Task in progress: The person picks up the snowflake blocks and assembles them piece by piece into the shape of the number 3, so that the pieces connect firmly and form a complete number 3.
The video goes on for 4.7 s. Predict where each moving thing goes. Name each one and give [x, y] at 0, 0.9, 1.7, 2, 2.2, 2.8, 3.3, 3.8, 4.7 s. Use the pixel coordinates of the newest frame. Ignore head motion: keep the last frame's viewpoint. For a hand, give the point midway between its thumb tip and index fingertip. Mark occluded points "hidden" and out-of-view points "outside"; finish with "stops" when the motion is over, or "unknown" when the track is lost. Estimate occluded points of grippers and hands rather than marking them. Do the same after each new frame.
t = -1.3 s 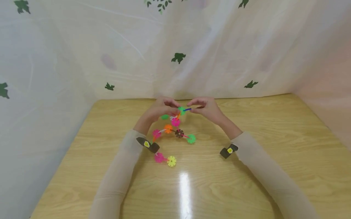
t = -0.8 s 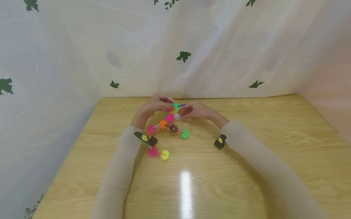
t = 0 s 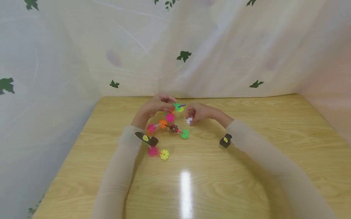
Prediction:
white snowflake block: [189, 121] [192, 104] [190, 106] [190, 106] [190, 106] [186, 102] stops
yellow snowflake block: [182, 109] [182, 109] [182, 109] [182, 109] [182, 109] [182, 109] [182, 109] [182, 111] [194, 105]
right hand: [190, 121] [193, 103] [192, 105] [192, 105] [192, 104] [191, 101] [186, 109] [185, 112] [196, 105]

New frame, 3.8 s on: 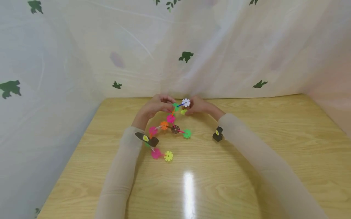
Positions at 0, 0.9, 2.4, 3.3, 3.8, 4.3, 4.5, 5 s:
multicolored snowflake block assembly: [165, 126] [166, 125] [177, 135] [178, 144] [177, 145] [172, 142] [169, 139] [167, 139]
blue snowflake block: [181, 105] [182, 104] [183, 110] [180, 115] [180, 116] [173, 114] [169, 112] [166, 111]
white snowflake block: [186, 103] [187, 102] [186, 105] [184, 111] [184, 112] [176, 108] [172, 106] [169, 106]
yellow snowflake block: [184, 112] [196, 106] [192, 104] [190, 109] [189, 110] [183, 107] [178, 104] [175, 103]
left hand: [175, 106] [176, 106] [183, 105] [183, 109] [183, 110] [177, 107] [172, 105] [169, 104]
right hand: [187, 113] [198, 105] [195, 104] [192, 109] [191, 110] [189, 108] [185, 111] [175, 116]

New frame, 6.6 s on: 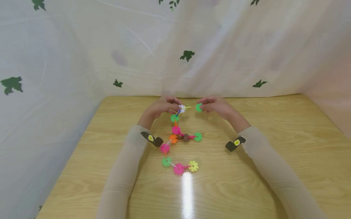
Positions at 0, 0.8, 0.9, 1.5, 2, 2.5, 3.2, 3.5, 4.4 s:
multicolored snowflake block assembly: [173, 139] [174, 140] [174, 139] [175, 141] [175, 140] [176, 141] [172, 139] [174, 134] [180, 131]
blue snowflake block: [178, 113] [179, 113] [179, 113] [181, 114] [180, 114] [181, 114] [179, 112] [182, 109] [190, 108]
white snowflake block: [182, 109] [182, 109] [182, 109] [184, 110] [185, 109] [186, 110] [184, 108] [186, 105] [195, 105]
yellow snowflake block: [189, 107] [189, 108] [189, 108] [190, 109] [190, 109] [191, 109] [190, 108] [192, 105] [201, 105]
green snowflake block: [199, 108] [196, 107] [196, 107] [196, 109] [196, 108] [196, 108] [195, 108] [197, 105] [207, 107]
left hand: [182, 107] [183, 108] [183, 108] [184, 109] [184, 108] [185, 108] [184, 106] [181, 104] [173, 129]

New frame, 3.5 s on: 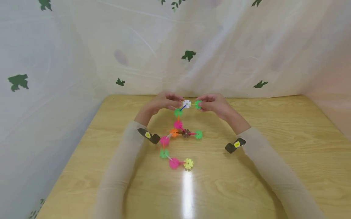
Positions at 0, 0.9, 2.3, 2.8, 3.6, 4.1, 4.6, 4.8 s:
multicolored snowflake block assembly: [174, 133] [180, 129] [182, 123] [183, 120] [183, 120] [183, 121] [190, 119] [193, 120]
blue snowflake block: [183, 108] [191, 107] [202, 113] [206, 115] [206, 116] [207, 117] [214, 119] [218, 122]
white snowflake block: [187, 104] [196, 105] [208, 113] [211, 117] [211, 117] [212, 119] [219, 123] [223, 126]
yellow snowflake block: [193, 104] [202, 105] [213, 115] [214, 121] [215, 122] [215, 123] [222, 127] [224, 131]
green snowflake block: [198, 105] [207, 106] [217, 119] [217, 126] [218, 126] [218, 128] [223, 132] [225, 136]
left hand: [182, 103] [173, 128] [174, 121] [176, 117] [162, 120] [161, 123] [168, 117] [172, 115]
right hand: [198, 103] [207, 104] [217, 119] [218, 126] [218, 116] [212, 118] [220, 122] [223, 126]

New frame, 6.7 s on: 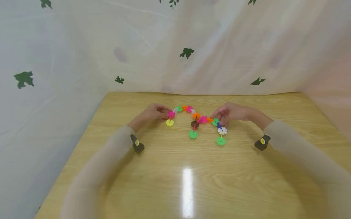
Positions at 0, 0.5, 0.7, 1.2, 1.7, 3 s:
blue snowflake block: [219, 126] [219, 131] [218, 134] [213, 138] [213, 138] [204, 140]
white snowflake block: [222, 131] [220, 137] [219, 139] [213, 143] [212, 144] [201, 145]
yellow snowflake block: [222, 136] [217, 142] [215, 143] [207, 147] [207, 147] [195, 146]
green snowflake block: [221, 142] [215, 146] [212, 147] [203, 151] [203, 151] [189, 147]
left hand: [170, 114] [176, 109] [177, 108] [176, 105] [175, 114] [179, 109]
right hand: [215, 122] [218, 127] [218, 130] [214, 133] [214, 134] [208, 137]

